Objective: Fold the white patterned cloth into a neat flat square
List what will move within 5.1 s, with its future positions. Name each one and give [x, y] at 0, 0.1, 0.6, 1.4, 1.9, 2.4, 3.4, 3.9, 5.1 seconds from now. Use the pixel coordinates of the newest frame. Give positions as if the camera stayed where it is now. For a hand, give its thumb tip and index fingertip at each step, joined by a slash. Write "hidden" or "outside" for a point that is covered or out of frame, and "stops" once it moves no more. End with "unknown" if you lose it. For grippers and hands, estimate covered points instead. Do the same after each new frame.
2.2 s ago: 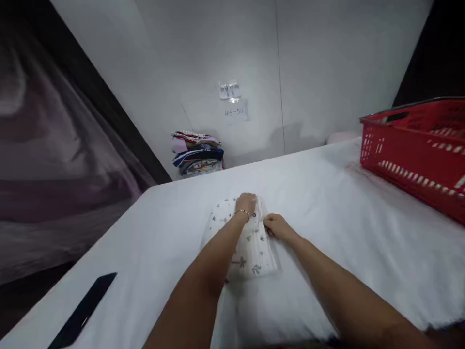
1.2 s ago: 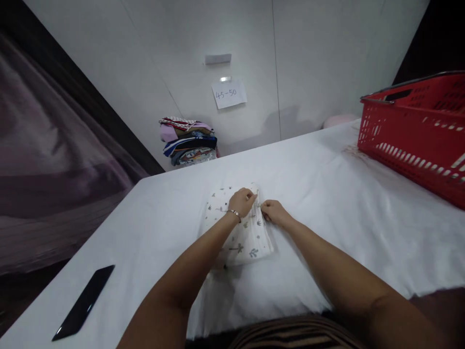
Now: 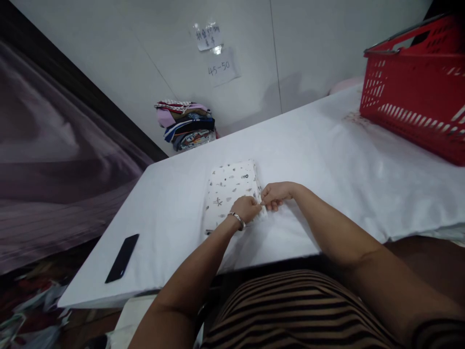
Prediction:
left hand: [258, 206]/[256, 212] [257, 206]/[257, 211] [259, 206]/[256, 212] [262, 203]/[257, 211] [258, 200]/[259, 192] [259, 201]/[261, 191] [258, 202]/[261, 192] [259, 202]/[261, 192] [257, 196]/[260, 189]
right hand: [262, 207]/[266, 206] [261, 207]/[265, 204] [263, 210]/[266, 211] [268, 219]/[269, 221] [268, 211]/[270, 216] [254, 172]/[254, 174] [251, 166]/[255, 169] [253, 163]/[253, 166] [263, 166]/[258, 163]

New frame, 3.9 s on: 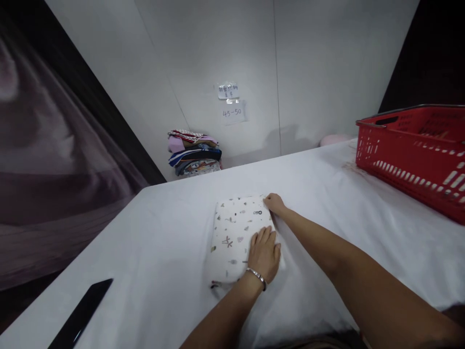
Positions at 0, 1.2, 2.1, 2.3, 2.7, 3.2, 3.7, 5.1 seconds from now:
left hand: [277, 246]/[278, 234] [276, 239]/[277, 231] [262, 211]/[259, 203] [263, 209]/[260, 202] [264, 210]/[263, 201] [228, 224]/[226, 217] [215, 260]/[215, 252] [222, 269]/[237, 253]
right hand: [265, 199]/[264, 202] [277, 205]/[272, 201] [264, 212]/[260, 199] unknown

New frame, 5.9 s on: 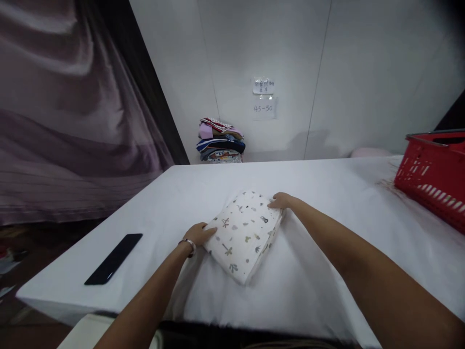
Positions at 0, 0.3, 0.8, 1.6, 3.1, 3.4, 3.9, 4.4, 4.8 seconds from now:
white patterned cloth: [245, 234] [246, 231] [261, 214] stops
left hand: [215, 228]/[211, 229] [217, 217]/[215, 215] [253, 204]/[254, 200] [296, 223]/[295, 227] [296, 225]/[295, 224] [295, 221]/[294, 222] [298, 226]/[297, 225] [294, 222]/[293, 220] [294, 222]/[294, 219]
right hand: [269, 208]/[271, 203] [276, 212]/[279, 210] [296, 213]/[300, 216] [306, 225]/[309, 232] [309, 226]/[309, 229] [306, 227]/[309, 232] [304, 226]/[307, 231] [305, 225]/[308, 234] [300, 229]/[303, 235]

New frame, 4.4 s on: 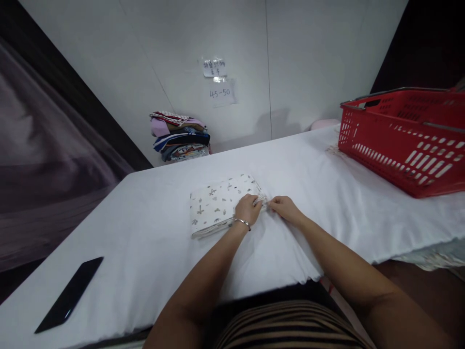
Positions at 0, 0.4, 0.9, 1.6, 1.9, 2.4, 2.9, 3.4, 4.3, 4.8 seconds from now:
left hand: [260, 201]/[259, 200] [260, 202]/[259, 199] [262, 208]/[261, 199] [259, 205]/[261, 197] [259, 204]/[259, 194] [255, 198]/[255, 189] [260, 202]/[260, 193] [262, 206]/[265, 199] [210, 234]/[216, 215] [200, 233]/[210, 217]
right hand: [268, 202]/[272, 209] [265, 207]/[269, 210] [265, 203]/[270, 206] [266, 203]/[271, 207] [267, 198]/[271, 202] [269, 202]/[270, 204] [265, 203]/[270, 201] stops

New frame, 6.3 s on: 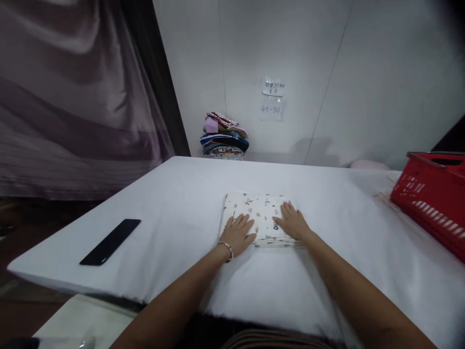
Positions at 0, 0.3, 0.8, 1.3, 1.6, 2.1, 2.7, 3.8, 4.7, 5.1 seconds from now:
left hand: [255, 235]/[254, 222] [252, 209]/[247, 200] [250, 210]/[244, 200] [249, 210]/[246, 204] [248, 239]/[250, 233] [250, 236]/[252, 236] [251, 237]/[253, 233] [243, 241]/[250, 240] [224, 244]/[230, 234] [227, 247]/[221, 246]
right hand: [275, 218]/[281, 206] [275, 219]/[280, 207] [274, 206]/[278, 195] [281, 208]/[281, 199] [296, 239]/[286, 231] [301, 235]/[294, 233] [301, 234]/[294, 235] [303, 243]/[295, 241] [306, 247]/[298, 241] [306, 250]/[298, 240]

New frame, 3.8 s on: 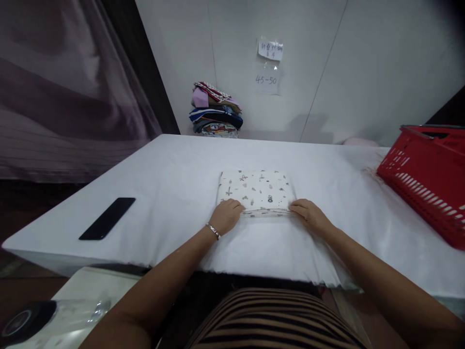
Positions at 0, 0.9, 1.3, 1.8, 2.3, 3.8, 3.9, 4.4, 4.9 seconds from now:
left hand: [238, 212]/[245, 211] [220, 216]/[225, 206] [223, 218]/[217, 217] [222, 216]/[220, 207] [216, 214]/[220, 208] [246, 186]/[240, 180] [244, 180]/[237, 173] stops
right hand: [294, 212]/[286, 210] [296, 215]/[289, 210] [296, 218]/[289, 209] [295, 218]/[289, 208] [294, 218]/[287, 209] [266, 186]/[273, 177] unknown

